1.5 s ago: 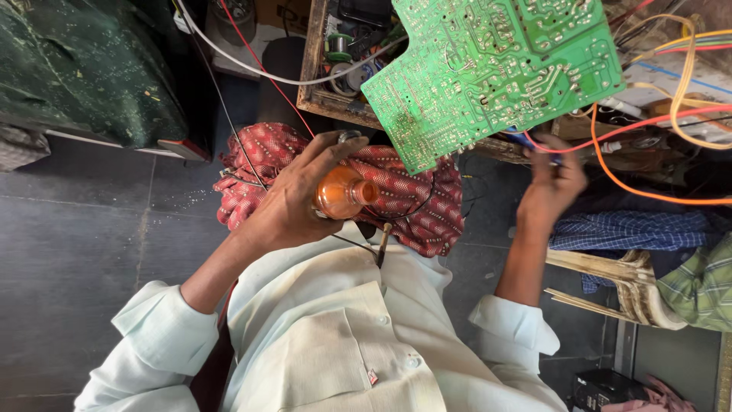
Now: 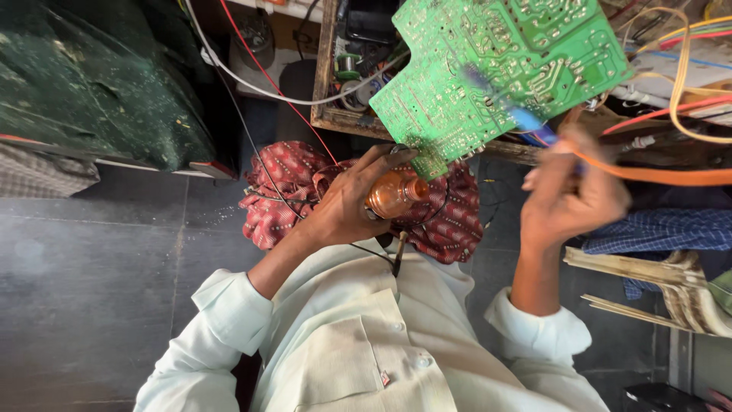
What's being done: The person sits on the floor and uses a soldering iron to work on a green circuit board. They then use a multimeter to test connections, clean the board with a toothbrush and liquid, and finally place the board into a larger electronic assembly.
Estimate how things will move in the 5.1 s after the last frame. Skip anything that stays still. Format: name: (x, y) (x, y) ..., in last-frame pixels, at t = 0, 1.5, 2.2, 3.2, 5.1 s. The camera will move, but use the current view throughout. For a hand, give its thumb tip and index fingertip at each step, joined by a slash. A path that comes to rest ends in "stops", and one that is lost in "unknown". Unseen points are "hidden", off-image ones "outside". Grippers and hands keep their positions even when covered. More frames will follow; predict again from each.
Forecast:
orange plastic bottle: (395, 192) (460, 248) (444, 235) (423, 228) hidden
dark bottle cap: (399, 151) hidden (470, 230) (449, 226) hidden
blue toothbrush: (526, 118) (533, 148) stops
green and brown circuit board: (498, 69) (498, 69) (498, 69) (498, 69) (469, 64)
left hand: (395, 221)/(412, 151) (416, 268)/(471, 202) (421, 259)/(462, 181) (396, 250)/(430, 174) outside
right hand: (578, 141)/(572, 130) (458, 222)/(470, 193) (456, 251)/(456, 232) (437, 238)/(453, 212) (442, 186)/(417, 189)

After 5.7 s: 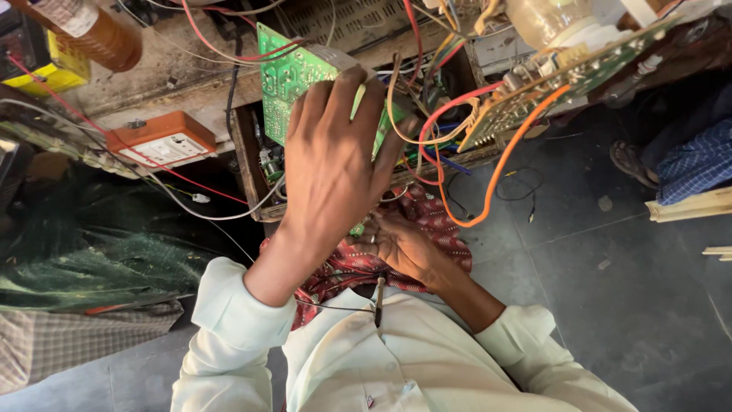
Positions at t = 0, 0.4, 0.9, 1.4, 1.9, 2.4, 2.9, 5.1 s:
green and brown circuit board: (326, 109) (343, 144) (400, 125) (420, 96) (413, 96) (415, 89) (425, 83) (389, 89)
left hand: (399, 126)/(376, 75) (328, 200)/(286, 148) (365, 221)/(332, 192) (376, 191)/(354, 171) (370, 184)/(340, 156) (374, 176)/(345, 140) stops
right hand: (382, 213)/(360, 210) (422, 214)/(405, 206) (519, 150)/(517, 136) (537, 111)/(532, 118) (527, 113)/(523, 105) (537, 106)/(523, 110) (546, 97)/(525, 101) unknown

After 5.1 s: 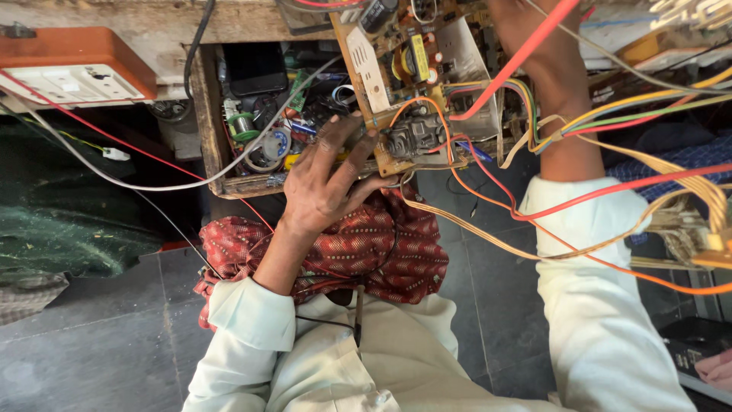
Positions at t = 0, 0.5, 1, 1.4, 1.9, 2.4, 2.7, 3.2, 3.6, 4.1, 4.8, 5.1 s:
green and brown circuit board: (435, 80) (428, 86) (427, 71) (433, 69) (439, 61) (436, 68) (436, 67) (436, 67) (432, 70) (439, 70) (445, 52) (437, 50)
left hand: (389, 182)/(372, 132) (391, 187)/(373, 134) (386, 182)/(372, 132) (385, 180)/(372, 132) (386, 180)/(374, 129) (388, 179)/(374, 130) (387, 181)/(374, 131) (390, 181)/(375, 131) (392, 182)/(375, 132) (391, 180)/(365, 122) (370, 146)/(351, 100) (374, 143)/(353, 100)

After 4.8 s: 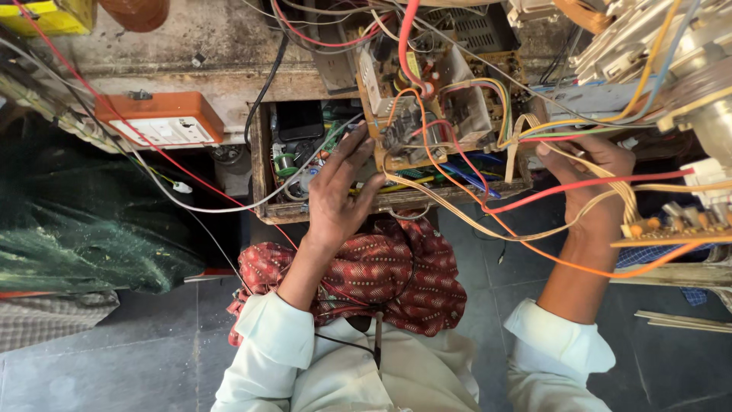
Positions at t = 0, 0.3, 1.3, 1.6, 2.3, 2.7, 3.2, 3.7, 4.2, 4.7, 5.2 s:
green and brown circuit board: (444, 103) (442, 103) (442, 100) (439, 96) (380, 102) stops
cream two-pin plug with cord: hidden hidden hidden hidden hidden hidden hidden (242, 301) (206, 247) (171, 153) (153, 154)
left hand: (387, 180)/(371, 142) (391, 177)/(373, 141) (394, 181)/(379, 151) (397, 175)/(379, 143) (307, 215)/(297, 207) (336, 317)/(337, 306) (282, 277)/(287, 271) (231, 275)/(227, 286) (220, 252)/(190, 238) (188, 160)/(157, 144) (164, 158)/(138, 148)
right hand: (542, 153)/(553, 134) (545, 148)/(554, 138) (549, 144)/(563, 131) (544, 138)/(561, 123) unknown

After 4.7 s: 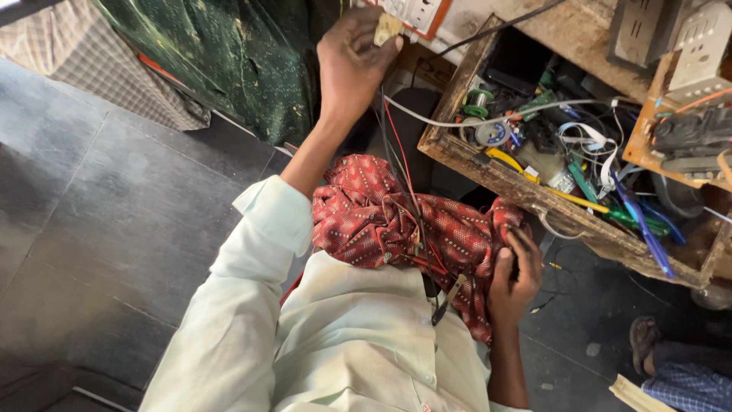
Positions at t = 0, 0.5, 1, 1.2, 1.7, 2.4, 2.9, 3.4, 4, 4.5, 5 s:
cream two-pin plug with cord: (388, 29) (364, 19) (366, 13) (368, 7) stops
left hand: (397, 45)/(383, 11) (372, 29)/(359, 4) (375, 20)/outside (376, 17)/outside (375, 15)/outside (388, 13)/outside (493, 133)/(493, 114) (486, 136)/(492, 122) stops

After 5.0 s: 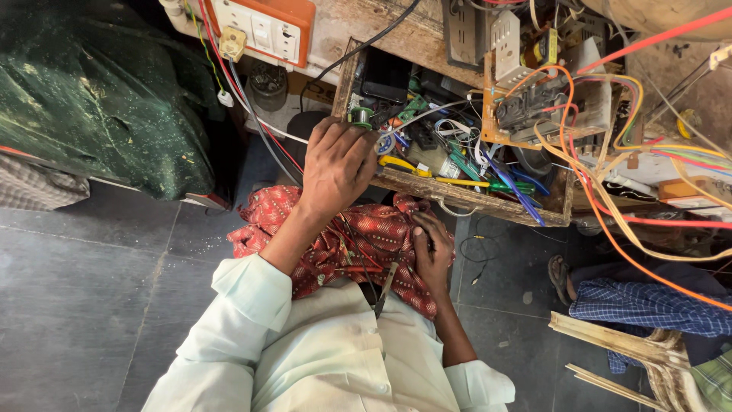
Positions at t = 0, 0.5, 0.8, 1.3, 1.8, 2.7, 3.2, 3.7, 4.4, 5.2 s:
left hand: (372, 149)/(373, 133) (371, 148)/(374, 133) (371, 148)/(373, 133) (377, 138)/(374, 117) (385, 23)/outside outside unknown
right hand: (417, 228)/(415, 217) (417, 228)/(415, 216) (417, 228)/(415, 216) (417, 227)/(415, 216) (418, 227)/(415, 215) (419, 226)/(417, 215) (419, 227)/(417, 215) (421, 227)/(418, 215) outside (705, 62)/(706, 73)

